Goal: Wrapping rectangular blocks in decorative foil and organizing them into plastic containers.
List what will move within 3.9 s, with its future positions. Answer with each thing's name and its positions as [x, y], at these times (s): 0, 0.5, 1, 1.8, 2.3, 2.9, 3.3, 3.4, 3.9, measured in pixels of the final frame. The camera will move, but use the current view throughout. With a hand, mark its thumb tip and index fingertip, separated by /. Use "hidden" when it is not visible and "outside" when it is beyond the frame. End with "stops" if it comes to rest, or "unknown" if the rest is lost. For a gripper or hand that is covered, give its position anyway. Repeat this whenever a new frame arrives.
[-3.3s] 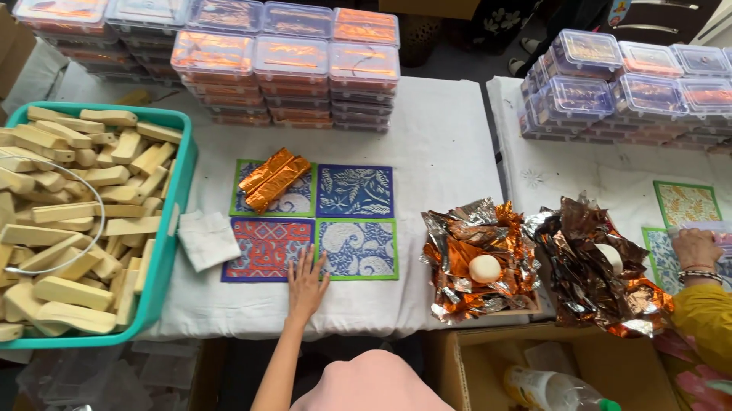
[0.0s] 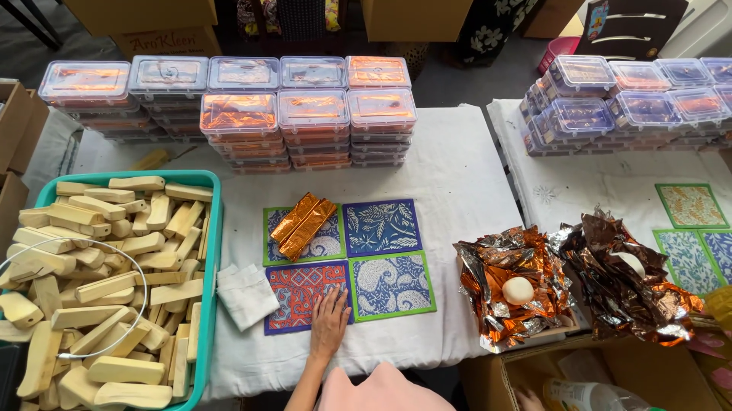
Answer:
plastic bottle with green cap: [595, 398] [595, 398] [595, 398] [595, 398] [595, 398] [595, 398] [595, 398] [595, 398] outside
left hand: [349, 309]/[345, 290] [343, 304]/[339, 286] [343, 295]/[337, 282] [354, 298]/[342, 282] [353, 300]/[340, 284] [353, 308]/[341, 287] [357, 312]/[346, 290] [357, 317]/[346, 295] [349, 329]/[345, 312]

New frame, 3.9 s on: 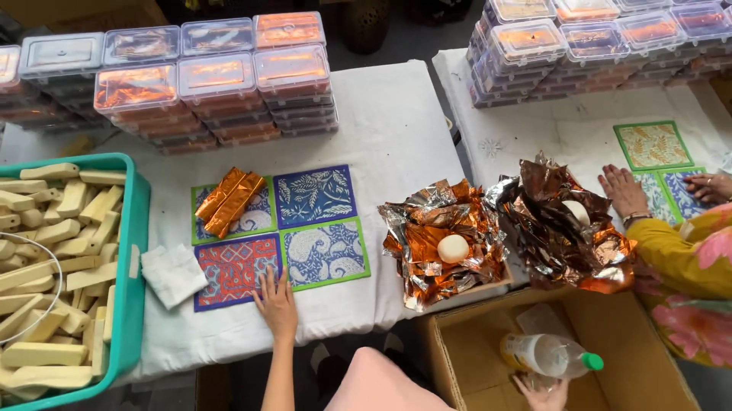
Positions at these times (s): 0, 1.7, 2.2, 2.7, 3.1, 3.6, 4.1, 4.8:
white cloth: [173, 274] [173, 274] [173, 274] [173, 274] [173, 274] [173, 274] [173, 274] [159, 254]
clear hinged plastic container: [541, 321] [541, 321] [541, 321] [549, 325] [538, 334] [444, 285] [328, 224] [299, 239]
plastic bottle with green cap: [548, 355] [497, 333] stops
left hand: [289, 282]/[284, 266] [292, 281]/[287, 264] [290, 277]/[284, 261] [289, 275]/[283, 259] [290, 276]/[283, 259] [301, 293]/[290, 275] [292, 312]/[292, 293] [183, 274]/[179, 266]
right hand: [569, 373]/[552, 365] [545, 338]/[553, 331] [628, 180]/[610, 168] [624, 181]/[606, 169] [621, 184]/[605, 173] [614, 178]/[596, 167] [313, 260]/[297, 246] [263, 280]/[269, 247]

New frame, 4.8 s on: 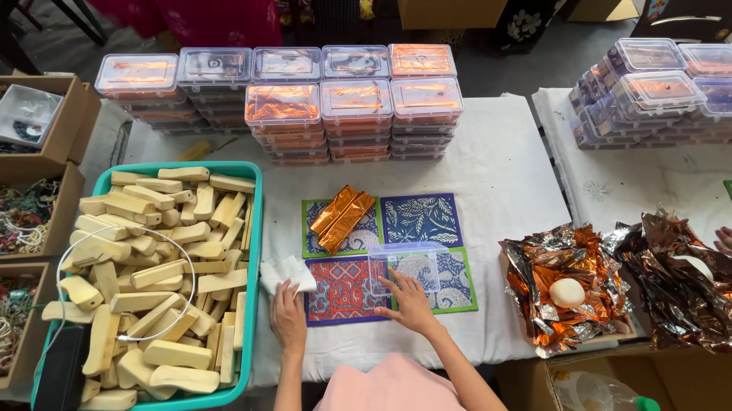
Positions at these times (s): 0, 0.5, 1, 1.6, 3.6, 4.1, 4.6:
white cloth: [287, 275] [383, 291] [395, 283] [405, 276] [388, 260] [393, 268] [390, 266]
left hand: [299, 295]/[296, 286] [367, 278]/[374, 272] [366, 283]/[370, 281] [375, 279]/[372, 265] unknown
right hand: [375, 310]/[380, 277] [396, 288]/[398, 269] [409, 283]/[411, 268] [412, 275]/[415, 268] [378, 270]/[373, 260] [387, 280]/[381, 269] [384, 278]/[376, 267]

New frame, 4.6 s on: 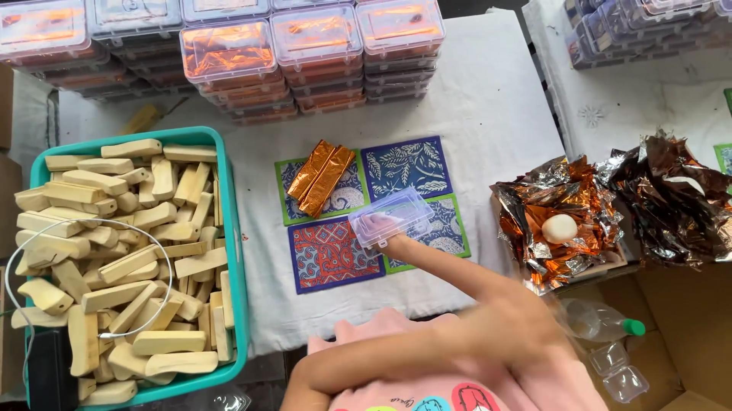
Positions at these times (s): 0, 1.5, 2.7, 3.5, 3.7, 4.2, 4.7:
white cloth: [375, 226] [365, 225] [391, 240] [393, 218] [393, 232] [364, 221] [393, 217]
clear hinged plastic container: [391, 219] [386, 212] [380, 210] stops
left hand: [688, 372]/[714, 347] [357, 221]/[353, 203] stops
right hand: [369, 237]/[361, 227] [365, 240]/[363, 230] [398, 239]/[394, 239] [396, 220]/[397, 215] [402, 231]/[400, 232] [361, 227]/[360, 224] [400, 217]/[398, 211]

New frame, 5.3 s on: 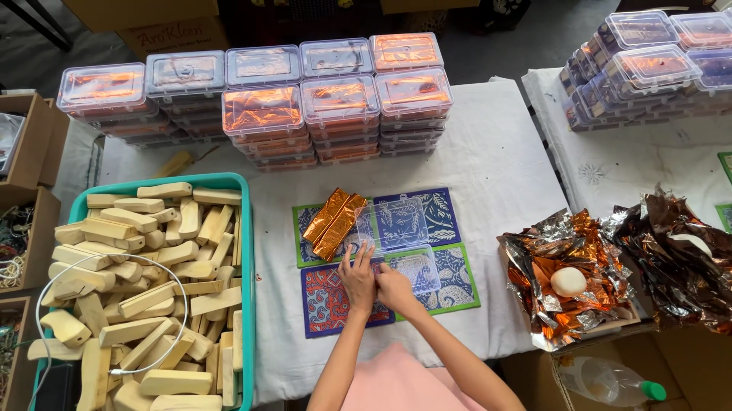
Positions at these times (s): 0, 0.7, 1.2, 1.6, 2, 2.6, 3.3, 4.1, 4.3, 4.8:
white cloth: [407, 260] [408, 261] [392, 265] [377, 269] [404, 262] [404, 264] [404, 266] [381, 274] [390, 269] [379, 270]
left hand: [368, 263]/[371, 245] [368, 263]/[372, 246] [367, 262]/[371, 246] [368, 262]/[371, 245] [368, 261]/[372, 245] [366, 262]/[370, 245] [365, 263]/[368, 246] [367, 261]/[366, 246] [383, 273]/[378, 260] [389, 285]/[375, 277]
right hand: [379, 287]/[378, 285] [417, 264]/[413, 257] [381, 286]/[380, 283] [384, 266]/[380, 261] [409, 264]/[410, 257] [374, 281]/[375, 279] [412, 266]/[412, 261] [384, 269]/[382, 263] [394, 262]/[390, 255] [385, 263]/[379, 261]

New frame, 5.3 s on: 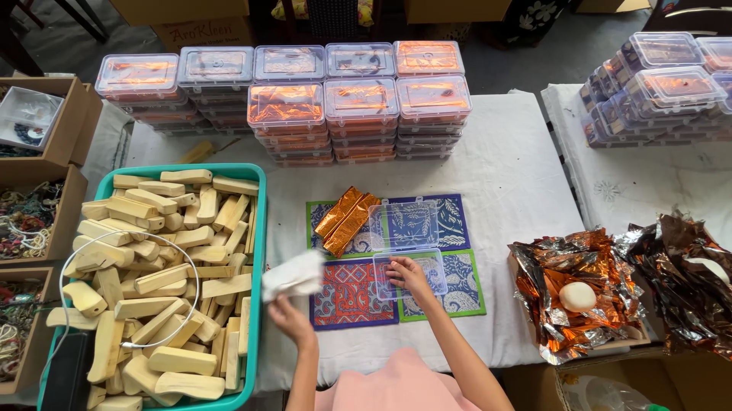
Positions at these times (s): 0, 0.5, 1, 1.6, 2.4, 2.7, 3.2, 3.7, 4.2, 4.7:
copper foil wrapper: [351, 225] [351, 225] [356, 211] [359, 216] [390, 253] [403, 257] [410, 276] stops
left hand: [286, 294]/[289, 292] [357, 236]/[348, 225] [361, 231]/[347, 211] [366, 234]/[346, 216] [382, 255]/[375, 249] [393, 259]/[389, 244] [388, 271]/[386, 264] [378, 276]/[366, 264] [408, 296]/[401, 272] [402, 296]/[396, 271]
right hand: [394, 262]/[389, 258] [392, 264]/[388, 260] [392, 264]/[389, 259] [392, 263]/[389, 258] [407, 256]/[396, 254] [422, 261]/[412, 256] [430, 265]/[425, 266] [415, 267]/[410, 270] [417, 270]/[414, 266] [432, 276]/[421, 262]

